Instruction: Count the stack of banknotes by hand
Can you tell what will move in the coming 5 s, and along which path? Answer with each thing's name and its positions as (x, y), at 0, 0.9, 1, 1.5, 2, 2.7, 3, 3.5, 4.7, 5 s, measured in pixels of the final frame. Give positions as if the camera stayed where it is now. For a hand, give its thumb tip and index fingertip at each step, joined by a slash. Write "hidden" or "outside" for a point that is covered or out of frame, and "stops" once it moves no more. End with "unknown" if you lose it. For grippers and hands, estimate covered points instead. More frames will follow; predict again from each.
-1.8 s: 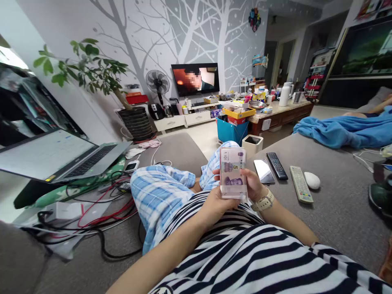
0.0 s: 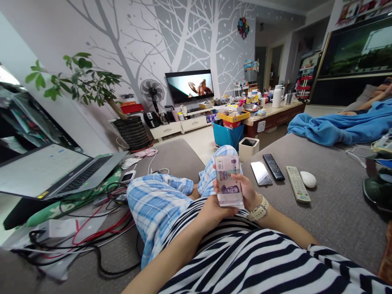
stack of purple banknotes: (229, 182) (230, 179) (230, 180) (231, 180) (244, 177) (231, 185) (236, 194) (234, 191) (233, 186) (230, 185)
left hand: (240, 213)/(238, 203) (232, 204)/(231, 207) (232, 204)/(231, 207) (234, 201)/(236, 201) (227, 195)/(223, 171) (229, 187)/(232, 185) (233, 189)/(236, 186) (230, 185)/(232, 184) stops
right hand: (231, 176)/(217, 172) (230, 179)/(229, 168) (231, 180)/(229, 168) (234, 183)/(230, 172) (239, 181)/(236, 178) (230, 188)/(225, 177) (240, 183)/(221, 184) (236, 181)/(218, 180) (239, 172)/(232, 172) (235, 171)/(227, 173)

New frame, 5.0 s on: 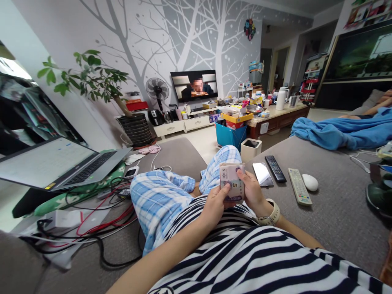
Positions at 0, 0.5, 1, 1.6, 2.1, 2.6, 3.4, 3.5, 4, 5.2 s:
stack of purple banknotes: (233, 183) (228, 182) (223, 182) (222, 182) (223, 183) (224, 183) (227, 195) stops
left hand: (231, 184)/(235, 184) (222, 181)/(227, 182) (224, 185)/(224, 182) (216, 183)/(222, 182) (219, 184)/(224, 184) (219, 182)/(224, 184) (225, 186)/(226, 181) (223, 184)/(225, 181) (221, 183)/(224, 180) (221, 184)/(226, 184)
right hand: (238, 170)/(230, 171) (237, 174)/(234, 169) (232, 177)/(238, 184) (234, 185)/(235, 189) (235, 188)/(233, 189) (241, 188)/(235, 196) (235, 176)/(238, 184) (235, 176)/(239, 184) (236, 181)/(235, 185) (238, 183)/(237, 193)

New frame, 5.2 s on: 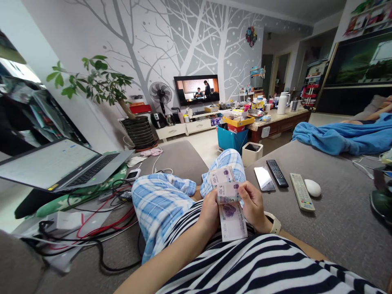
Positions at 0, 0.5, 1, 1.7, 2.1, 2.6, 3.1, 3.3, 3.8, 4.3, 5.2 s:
left hand: (223, 188)/(228, 188) (225, 187)/(228, 190) (229, 188)/(230, 191) (222, 181)/(227, 181) (220, 184)/(225, 182) (226, 190)/(227, 185) (220, 185)/(226, 184) (224, 187)/(229, 189) stops
right hand: (240, 188)/(239, 197) (241, 184)/(237, 189) (242, 184)/(237, 190) (236, 178)/(235, 188) (245, 183)/(239, 193) (235, 180)/(239, 187) (239, 186)/(238, 190) (238, 186)/(237, 189) (241, 187)/(239, 193) (241, 187)/(240, 196) (239, 182)/(241, 191)

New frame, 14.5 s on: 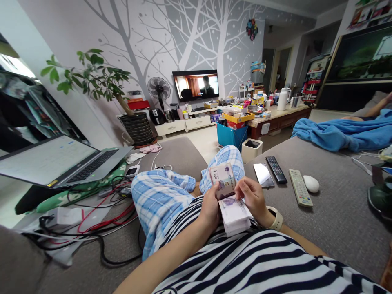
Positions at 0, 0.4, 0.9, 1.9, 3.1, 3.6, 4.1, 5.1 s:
right hand: (241, 181)/(237, 193) (236, 180)/(239, 186) (237, 177)/(241, 187) (237, 180)/(236, 184) (242, 207)/(241, 203) (244, 205)/(248, 208) (242, 170)/(243, 177) (229, 178)/(234, 177)

